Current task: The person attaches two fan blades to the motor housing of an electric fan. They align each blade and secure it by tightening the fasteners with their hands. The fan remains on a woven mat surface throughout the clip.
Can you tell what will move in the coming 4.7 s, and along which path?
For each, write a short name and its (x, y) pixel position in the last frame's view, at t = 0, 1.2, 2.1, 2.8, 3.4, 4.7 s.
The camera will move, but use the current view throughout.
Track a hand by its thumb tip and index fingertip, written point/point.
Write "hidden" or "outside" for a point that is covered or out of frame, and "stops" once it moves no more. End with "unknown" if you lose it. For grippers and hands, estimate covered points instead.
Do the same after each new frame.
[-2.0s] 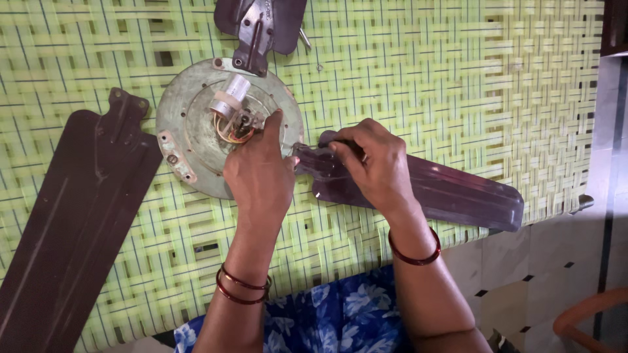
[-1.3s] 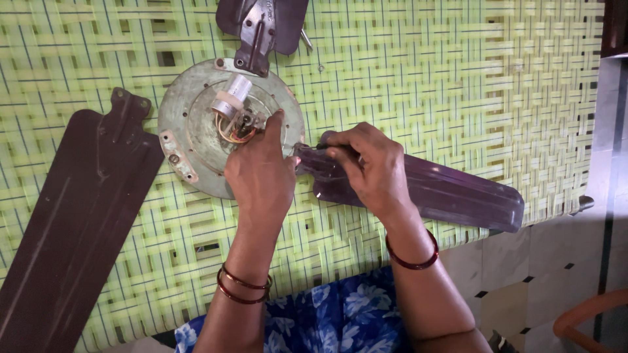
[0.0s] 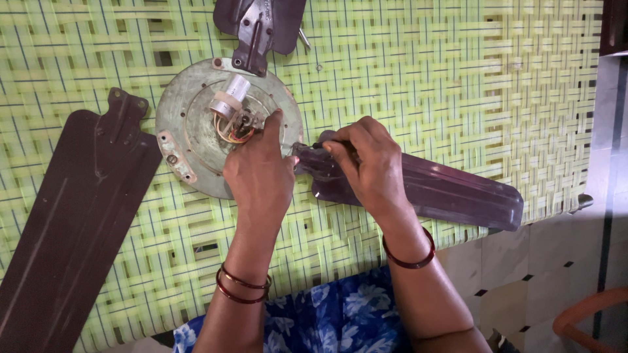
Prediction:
small black-handled screwdriver: (324, 145) (333, 147) (339, 147) (334, 148) (324, 147) (332, 149)
right hand: (324, 143)/(334, 139) (332, 137)/(348, 161) (334, 148)/(329, 137) (328, 149)/(330, 142) (325, 146)/(332, 139) (331, 140)/(344, 140)

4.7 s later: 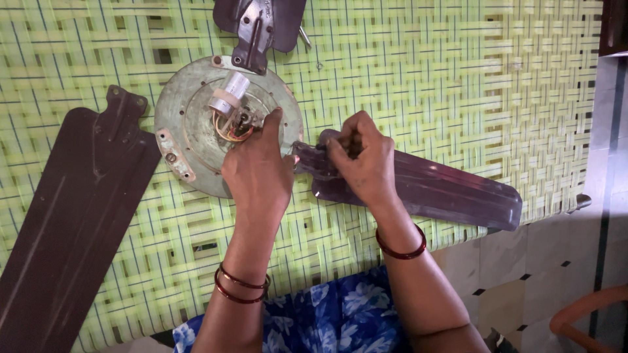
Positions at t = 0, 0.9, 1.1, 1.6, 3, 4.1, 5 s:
small black-handled screwdriver: (332, 147) (341, 141) (343, 141) (339, 144) (327, 147) (350, 144) (349, 143)
right hand: (330, 139)/(343, 139) (332, 147)/(330, 138) (333, 145)/(333, 136) (331, 152)/(329, 138) (320, 139)/(342, 147) (340, 147)/(345, 138) (339, 145)/(345, 140)

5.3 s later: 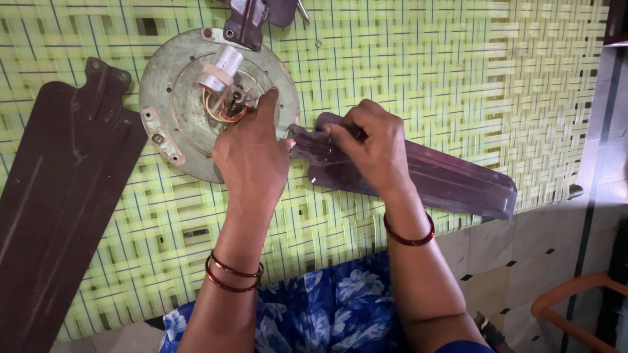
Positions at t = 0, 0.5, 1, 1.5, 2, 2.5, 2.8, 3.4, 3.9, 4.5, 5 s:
small black-handled screwdriver: (339, 130) (342, 130) (340, 131) (337, 133) (333, 133) (325, 132) (342, 130) (340, 130) (331, 130) (343, 131) (343, 129)
right hand: (328, 128)/(346, 131) (332, 134)/(346, 130) (330, 138)/(341, 129) (330, 142)/(340, 131) (326, 138)/(339, 130) (322, 129)/(342, 133) (331, 130)/(340, 126) (329, 129)/(338, 122) (327, 131)/(324, 118) (337, 133)/(335, 123) (340, 134)/(337, 122)

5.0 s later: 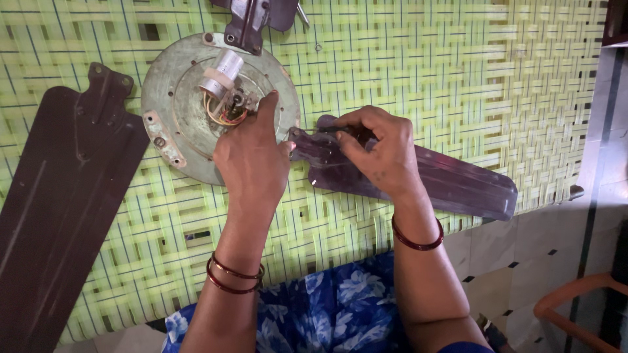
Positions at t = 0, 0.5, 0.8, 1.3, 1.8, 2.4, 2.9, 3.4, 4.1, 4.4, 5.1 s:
small black-handled screwdriver: (343, 130) (341, 131) (338, 133) (328, 134) (344, 132) (342, 132) (343, 135) (342, 131) (330, 135) stops
right hand: (341, 136)/(337, 124) (337, 135)/(333, 122) (333, 137)/(332, 123) (324, 130)/(340, 133) (334, 129)/(349, 133) (332, 135)/(345, 129) (336, 136)/(337, 126) (335, 128)/(338, 122) (330, 141)/(326, 127) (323, 133)/(328, 124) (319, 122)/(336, 136)

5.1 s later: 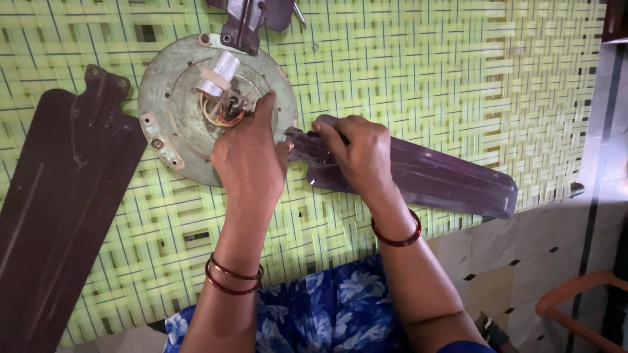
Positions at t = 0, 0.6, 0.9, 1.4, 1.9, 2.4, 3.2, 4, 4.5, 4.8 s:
small black-handled screwdriver: (326, 134) (342, 130) (341, 129) (333, 131) (321, 134) (338, 134) (331, 131) (323, 130) stops
right hand: (315, 123)/(333, 136) (331, 134)/(333, 123) (332, 132)/(333, 120) (328, 137)/(325, 123) (320, 136)/(331, 131) (328, 136)/(332, 126) (330, 133)/(323, 121) (327, 130)/(323, 118) (316, 133)/(327, 126) (315, 128)/(338, 132)

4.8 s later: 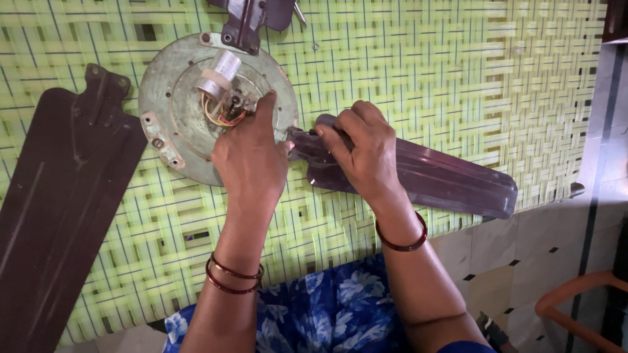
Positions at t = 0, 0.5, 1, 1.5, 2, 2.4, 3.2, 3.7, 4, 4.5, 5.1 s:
small black-handled screwdriver: (322, 132) (324, 134) (332, 129) (336, 129) (327, 131) (319, 134) (323, 130) (333, 126) (335, 127) (339, 129) (333, 132)
right hand: (318, 127)/(340, 132) (320, 122)/(344, 142) (327, 126)/(331, 121) (331, 122)/(338, 120) (334, 133)/(328, 122) (318, 133)/(327, 128) (328, 120)/(330, 115) (339, 119)/(339, 117) (339, 121)/(337, 114) (338, 133)/(336, 118) (335, 139)/(330, 124)

